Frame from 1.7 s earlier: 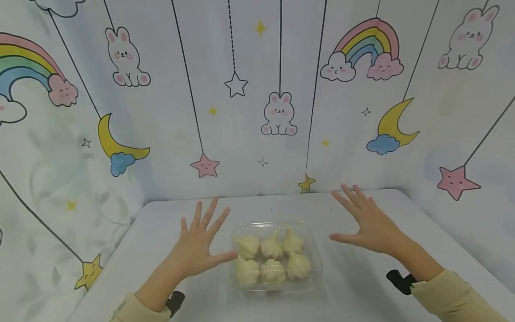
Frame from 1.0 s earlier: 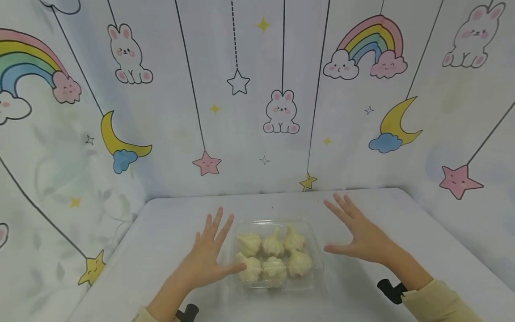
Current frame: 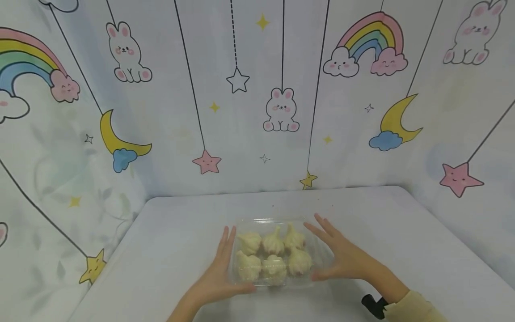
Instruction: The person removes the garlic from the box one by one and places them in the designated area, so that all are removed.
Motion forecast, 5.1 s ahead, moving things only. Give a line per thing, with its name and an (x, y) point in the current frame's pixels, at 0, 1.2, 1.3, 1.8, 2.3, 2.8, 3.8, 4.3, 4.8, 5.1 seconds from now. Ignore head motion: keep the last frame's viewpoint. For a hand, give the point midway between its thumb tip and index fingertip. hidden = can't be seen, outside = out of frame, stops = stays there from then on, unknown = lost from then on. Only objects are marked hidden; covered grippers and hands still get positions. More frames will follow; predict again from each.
clear plastic hinged box: (275, 253) (275, 253) (275, 253) (275, 251) (275, 250) (275, 249) (275, 246) (275, 241) (274, 239) (274, 237)
left hand: (246, 257) (250, 257) (250, 257) (250, 256) (247, 255) (244, 255) (237, 250) (248, 251) stops
right hand: (310, 250) (303, 259) (303, 258) (302, 257) (303, 255) (302, 254) (308, 222) (309, 196) (315, 185) (311, 186)

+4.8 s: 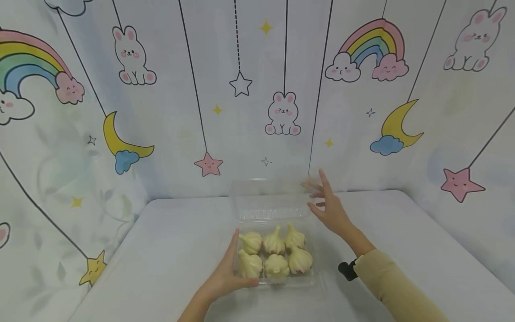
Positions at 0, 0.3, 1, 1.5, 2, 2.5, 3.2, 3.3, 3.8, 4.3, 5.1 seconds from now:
right hand: (316, 188) (313, 189) (305, 204) (305, 208) (304, 211) (304, 211) (302, 208) (300, 209) (290, 216) (279, 227) (257, 237)

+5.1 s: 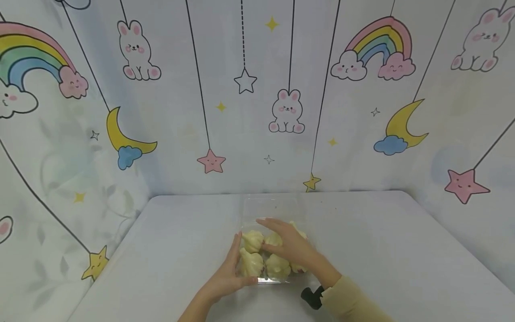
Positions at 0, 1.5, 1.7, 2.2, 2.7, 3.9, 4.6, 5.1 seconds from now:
white garlic bulb: (253, 241) (251, 240) (250, 239) (251, 238) (253, 236) (273, 231) (295, 223) (315, 217)
right hand: (261, 235) (247, 239) (246, 241) (247, 242) (250, 238) (271, 231) (295, 222) (315, 216)

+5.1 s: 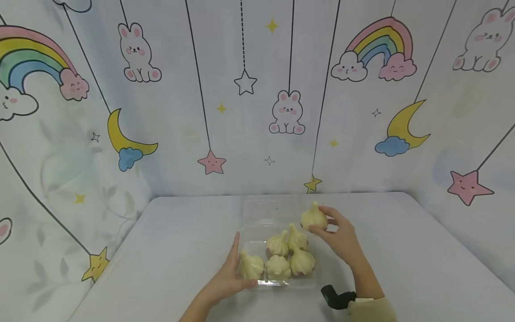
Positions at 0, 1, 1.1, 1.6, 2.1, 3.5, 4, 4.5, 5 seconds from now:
white garlic bulb: (315, 219) (335, 223) (335, 225) (335, 231) (334, 234) (329, 234) stops
right hand: (315, 218) (338, 221) (338, 223) (339, 231) (337, 232) (344, 213) (338, 201) (317, 204) (297, 216)

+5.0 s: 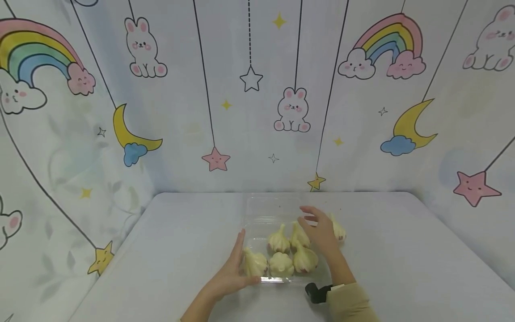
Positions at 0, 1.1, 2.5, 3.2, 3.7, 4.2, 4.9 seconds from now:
white garlic bulb: (279, 241) (276, 239) (284, 232) (296, 226) (311, 224) (327, 221) (345, 220)
right hand: (301, 215) (272, 235) (280, 225) (293, 219) (308, 217) (325, 214) (345, 213)

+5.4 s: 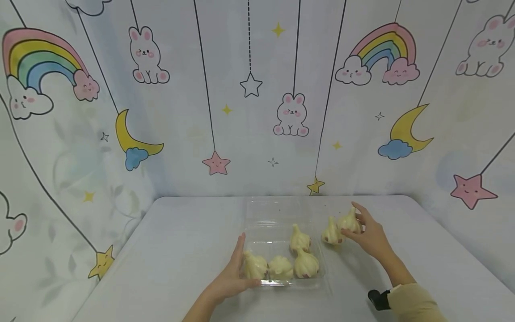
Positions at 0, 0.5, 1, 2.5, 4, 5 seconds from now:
white garlic bulb: (350, 224) (355, 225) (357, 229) (356, 237) hidden (357, 238)
right hand: (349, 217) (355, 220) (358, 225) (361, 226) (332, 223) (305, 228)

